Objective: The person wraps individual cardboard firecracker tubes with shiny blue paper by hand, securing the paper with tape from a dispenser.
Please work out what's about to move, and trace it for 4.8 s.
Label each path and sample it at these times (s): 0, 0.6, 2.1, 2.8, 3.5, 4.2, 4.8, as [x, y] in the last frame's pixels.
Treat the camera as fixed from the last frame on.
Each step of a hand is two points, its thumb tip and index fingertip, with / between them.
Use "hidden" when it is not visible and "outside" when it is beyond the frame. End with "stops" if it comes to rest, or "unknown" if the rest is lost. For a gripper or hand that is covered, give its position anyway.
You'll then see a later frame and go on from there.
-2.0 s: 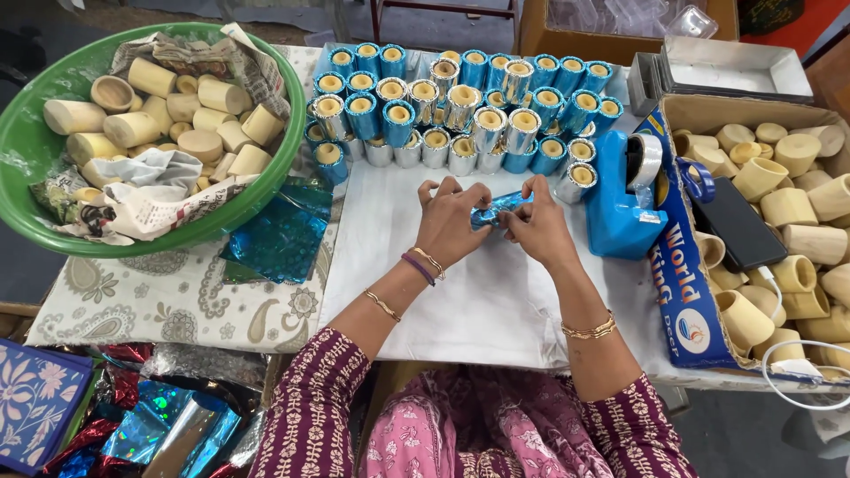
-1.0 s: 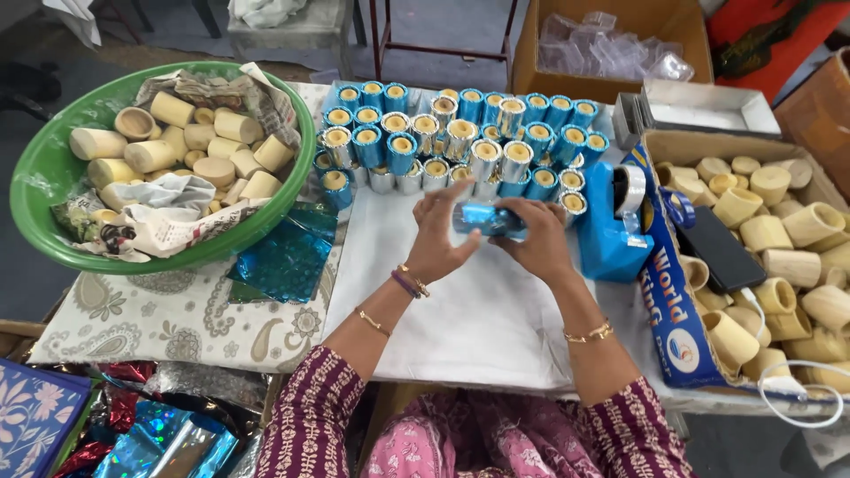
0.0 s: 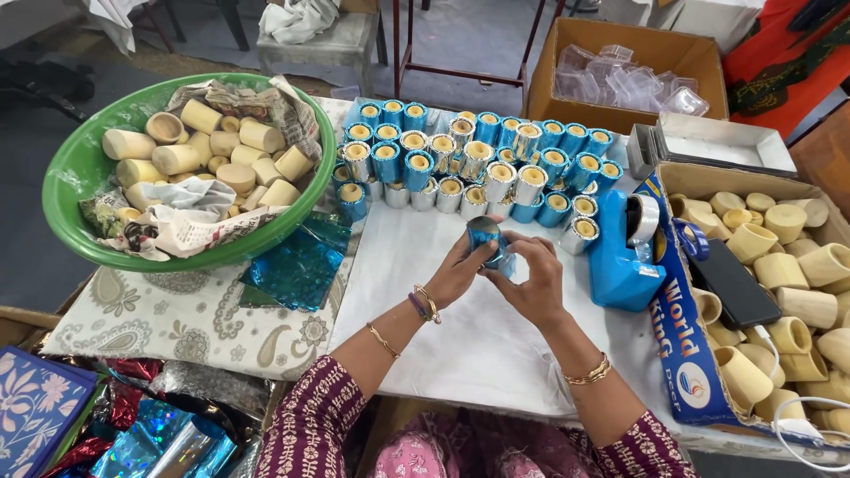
tube wrapped in shiny blue paper: [490, 246] [496, 240] [501, 253] [492, 259] stops
left hand: [493, 245]/[500, 218] [489, 240]/[474, 210] [494, 253]/[500, 217] [491, 278]/[500, 257] [497, 269]/[499, 252] [499, 269]/[497, 255] [492, 262]/[494, 250]
right hand: [482, 273]/[510, 247] [485, 259]/[498, 238] [494, 272]/[505, 247] [492, 284]/[497, 272] [494, 285]/[500, 270] [504, 276]/[509, 261] [497, 279]/[498, 265]

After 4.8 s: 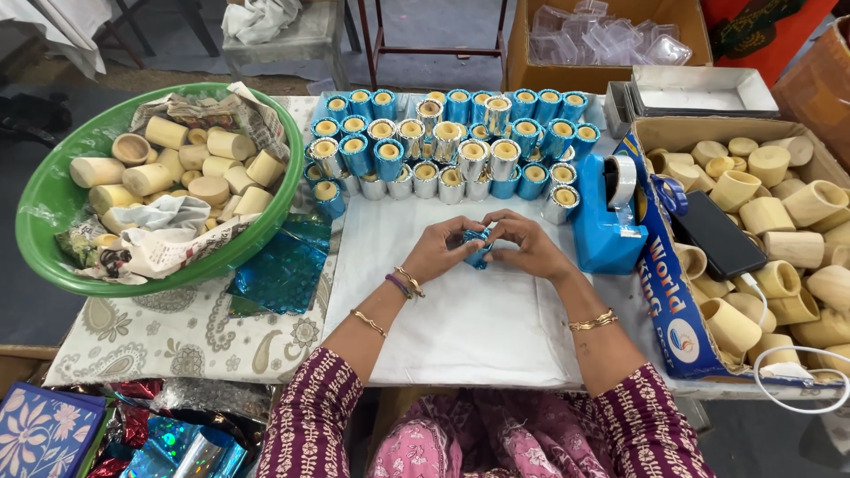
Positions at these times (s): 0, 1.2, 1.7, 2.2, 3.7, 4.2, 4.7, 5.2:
piece of clear tape: hidden hidden hidden hidden hidden [505, 244] [504, 264] hidden
left hand: [480, 245]/[482, 232] [487, 252]/[482, 217] [477, 244]/[477, 227] [488, 262]/[481, 231] [476, 257]/[482, 252] [472, 276]/[480, 266] [477, 273]/[483, 266] [480, 273]/[482, 269]
right hand: [487, 261]/[486, 247] [642, 252]/[668, 229] [506, 269]/[512, 232] [492, 246]/[497, 237] [492, 267]/[491, 247] [506, 241]/[513, 220] [508, 265]/[516, 244] [494, 266]/[497, 247]

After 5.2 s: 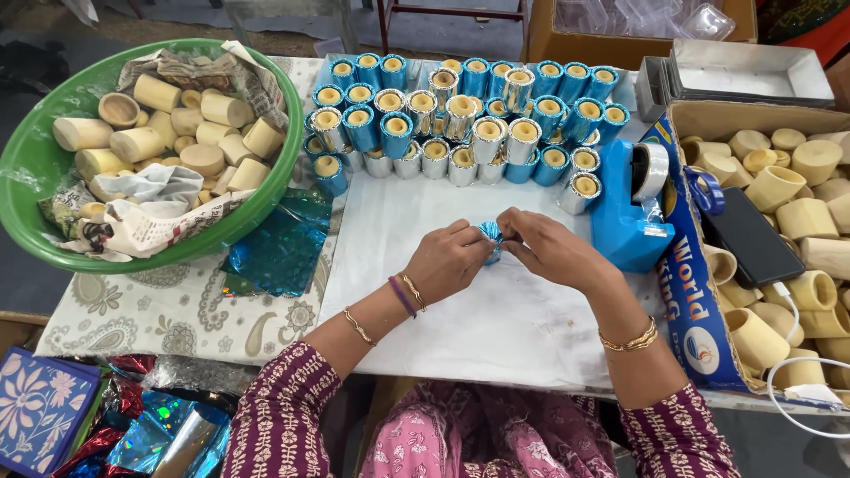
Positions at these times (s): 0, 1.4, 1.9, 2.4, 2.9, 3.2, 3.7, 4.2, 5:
left hand: [487, 255]/[488, 250] [489, 255]/[492, 231] [490, 256]/[496, 240] [487, 258]/[491, 248] [487, 258]/[491, 248] [487, 257]/[491, 248] [487, 258]/[492, 250] [489, 256]/[493, 246] [454, 224]/[460, 229]
right hand: [502, 248]/[506, 228] [500, 229]/[518, 207] [507, 235]/[520, 214] [512, 242]/[524, 221] [501, 258]/[518, 239] [520, 256]/[524, 241] [506, 255]/[513, 243] [501, 233]/[499, 226] [474, 261]/[483, 227]

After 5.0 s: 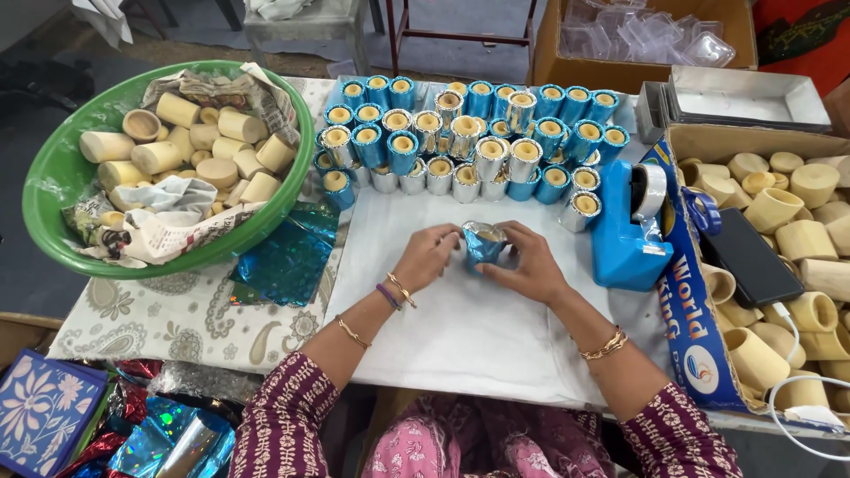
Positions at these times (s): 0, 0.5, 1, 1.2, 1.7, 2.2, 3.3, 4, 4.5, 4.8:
tube wrapped in shiny blue paper: [483, 246] [480, 249] [476, 253] [483, 251] [478, 251] [475, 256] [472, 254] [479, 258] stops
small round beige plug: hidden hidden hidden hidden hidden hidden hidden [256, 50] [476, 249] [477, 252]
left hand: [458, 237]/[464, 242] [471, 244]/[475, 236] [486, 260]/[479, 249] [485, 270]/[482, 256] [455, 232]/[456, 215] [207, 121]/[211, 125] [213, 136]/[203, 133] [257, 58]/[260, 42] [478, 246]/[471, 241] [478, 249]/[478, 243]
right hand: [477, 274]/[487, 241] [487, 269]/[495, 240] [487, 250]/[491, 243] [492, 246]/[492, 241] [486, 261]/[484, 256] [477, 267]/[483, 261] [472, 271]/[483, 269] [475, 270]/[479, 240] [476, 273]/[479, 239] [477, 273]/[480, 231]

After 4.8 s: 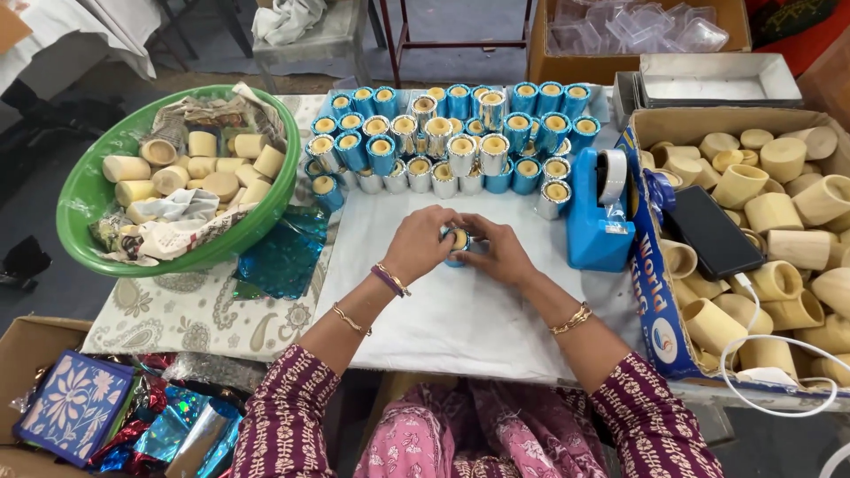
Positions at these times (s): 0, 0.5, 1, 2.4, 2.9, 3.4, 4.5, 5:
tube wrapped in shiny blue paper: [457, 248] [456, 250] [458, 249] [349, 196] stops
small round beige plug: [456, 239] [457, 245] [458, 245] [348, 190] stops
white wiping cloth: [177, 206] [177, 206] [177, 206] [177, 206] [177, 206] [178, 181] [429, 250] [490, 204]
left hand: [453, 234]/[453, 229] [457, 247]/[468, 235] [450, 268]/[458, 249] [241, 128]/[228, 112] [181, 221]/[173, 216] [170, 161]/[142, 163] [459, 219]/[479, 195] [504, 233]/[514, 209]
right hand: [453, 258]/[455, 218] [455, 260]/[459, 213] [456, 266]/[455, 220] [465, 279]/[457, 222] [466, 272]/[460, 236] [462, 269]/[457, 237] [498, 206]/[473, 186] [507, 211]/[487, 213]

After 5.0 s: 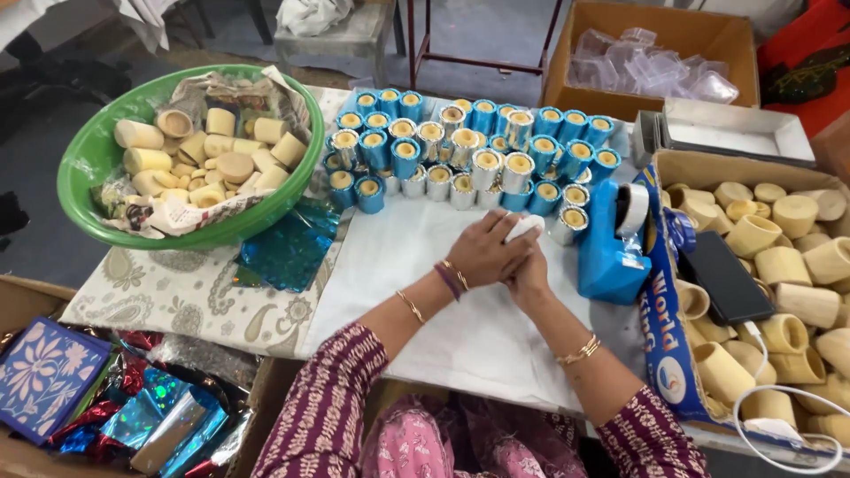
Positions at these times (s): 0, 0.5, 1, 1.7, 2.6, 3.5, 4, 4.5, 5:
white wiping cloth: [526, 227] [496, 272] [510, 228] [521, 231] [498, 218] [504, 236] [358, 203] [222, 172] [228, 167]
bare beige tube: [508, 246] [513, 249] [514, 250] [515, 252] [520, 239] [538, 237] [519, 244] [499, 251] [504, 249]
left hand: [528, 258]/[542, 235] [512, 229]/[514, 229] [517, 236]/[520, 226] [541, 259]/[525, 224] [509, 233]/[506, 222] [507, 227]/[521, 246] [508, 225]/[497, 238] [313, 157]/[284, 144] [336, 227]/[322, 224]
right hand: [524, 236]/[503, 235] [504, 246]/[514, 234] [529, 231]/[521, 226] [535, 239]/[529, 221] [527, 234]/[524, 231] [521, 243]/[528, 224] [491, 275]/[502, 253] [476, 258]/[500, 239] [480, 261]/[501, 242]

